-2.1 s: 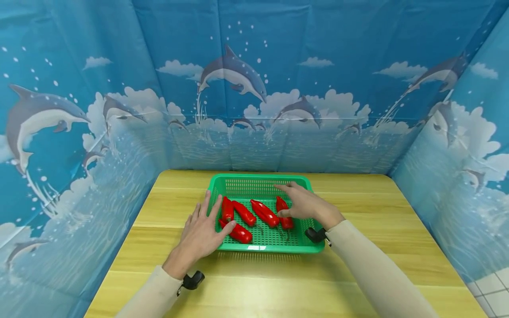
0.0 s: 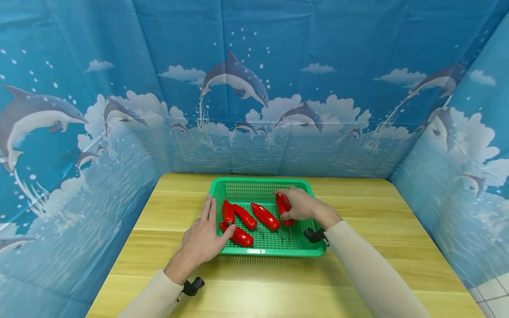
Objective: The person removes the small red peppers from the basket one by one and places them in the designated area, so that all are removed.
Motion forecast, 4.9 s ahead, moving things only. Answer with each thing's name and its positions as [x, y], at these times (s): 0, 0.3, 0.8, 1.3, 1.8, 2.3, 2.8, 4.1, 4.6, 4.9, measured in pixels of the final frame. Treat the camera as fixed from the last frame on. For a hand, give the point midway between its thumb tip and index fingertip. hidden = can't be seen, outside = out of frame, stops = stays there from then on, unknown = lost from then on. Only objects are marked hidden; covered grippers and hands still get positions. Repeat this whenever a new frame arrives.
red pepper: [285, 209] [286, 205] [292, 200] [300, 195] [314, 195] [331, 200] [334, 214] [330, 223] stops
right hand: [284, 204] [285, 200] [292, 194] [302, 189] [315, 188] [333, 192] [337, 208] [335, 216] stops

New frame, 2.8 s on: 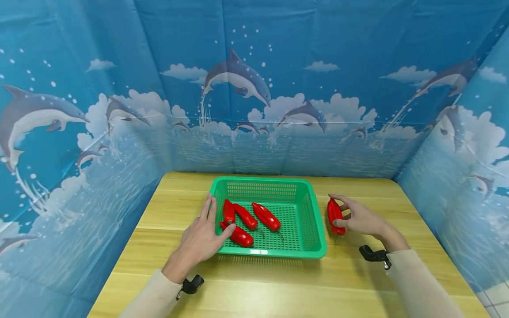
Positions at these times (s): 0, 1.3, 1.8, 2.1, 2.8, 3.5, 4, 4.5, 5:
red pepper: [336, 216] [330, 225] [328, 228] [328, 229] [330, 232] [330, 239] stops
right hand: [339, 209] [337, 217] [336, 218] [336, 219] [336, 218] [337, 209] [330, 201] [320, 199] [308, 200]

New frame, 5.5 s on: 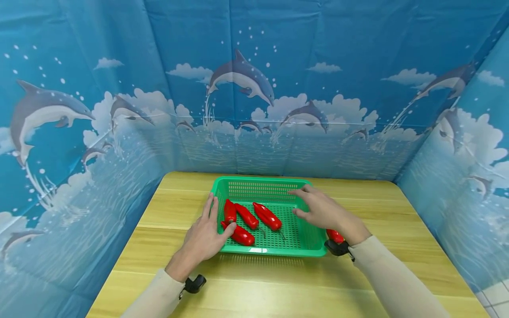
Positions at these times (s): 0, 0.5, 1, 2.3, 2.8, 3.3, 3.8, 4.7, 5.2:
right hand: [297, 203] [286, 203] [279, 204] [270, 211] [271, 214] [271, 215] [272, 211] [273, 210] [274, 208]

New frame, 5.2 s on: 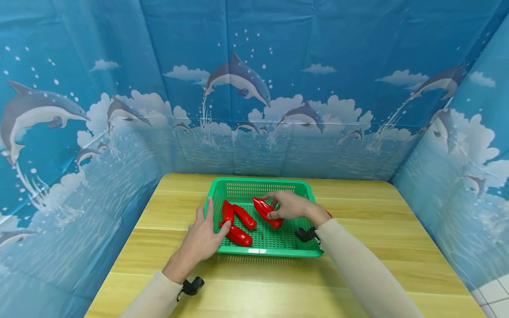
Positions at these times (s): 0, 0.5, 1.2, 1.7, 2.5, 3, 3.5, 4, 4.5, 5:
red pepper: [267, 213] [270, 211] [272, 209] [274, 208] [281, 206] [286, 204] [290, 203] [294, 202] [299, 198] [308, 197]
right hand: [271, 209] [274, 206] [277, 205] [279, 202] [285, 201] [291, 199] [295, 198] [298, 197] [304, 194] [312, 193]

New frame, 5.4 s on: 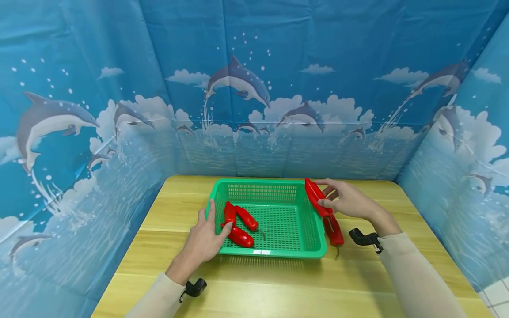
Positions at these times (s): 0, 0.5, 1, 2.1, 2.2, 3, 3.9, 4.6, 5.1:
red pepper: [318, 198] [327, 201] [334, 206] [346, 214] [346, 215] [349, 223] [349, 224] stops
right hand: [323, 192] [331, 196] [339, 199] [353, 210] [353, 211] [356, 218] [356, 222] stops

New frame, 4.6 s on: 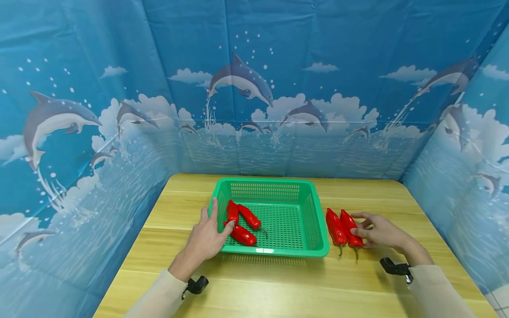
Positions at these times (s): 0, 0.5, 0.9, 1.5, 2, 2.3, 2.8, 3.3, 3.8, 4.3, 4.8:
right hand: [360, 223] [361, 224] [362, 224] [363, 216] [357, 209] [352, 206] [341, 203] [327, 202] [318, 202] [307, 202] [297, 200]

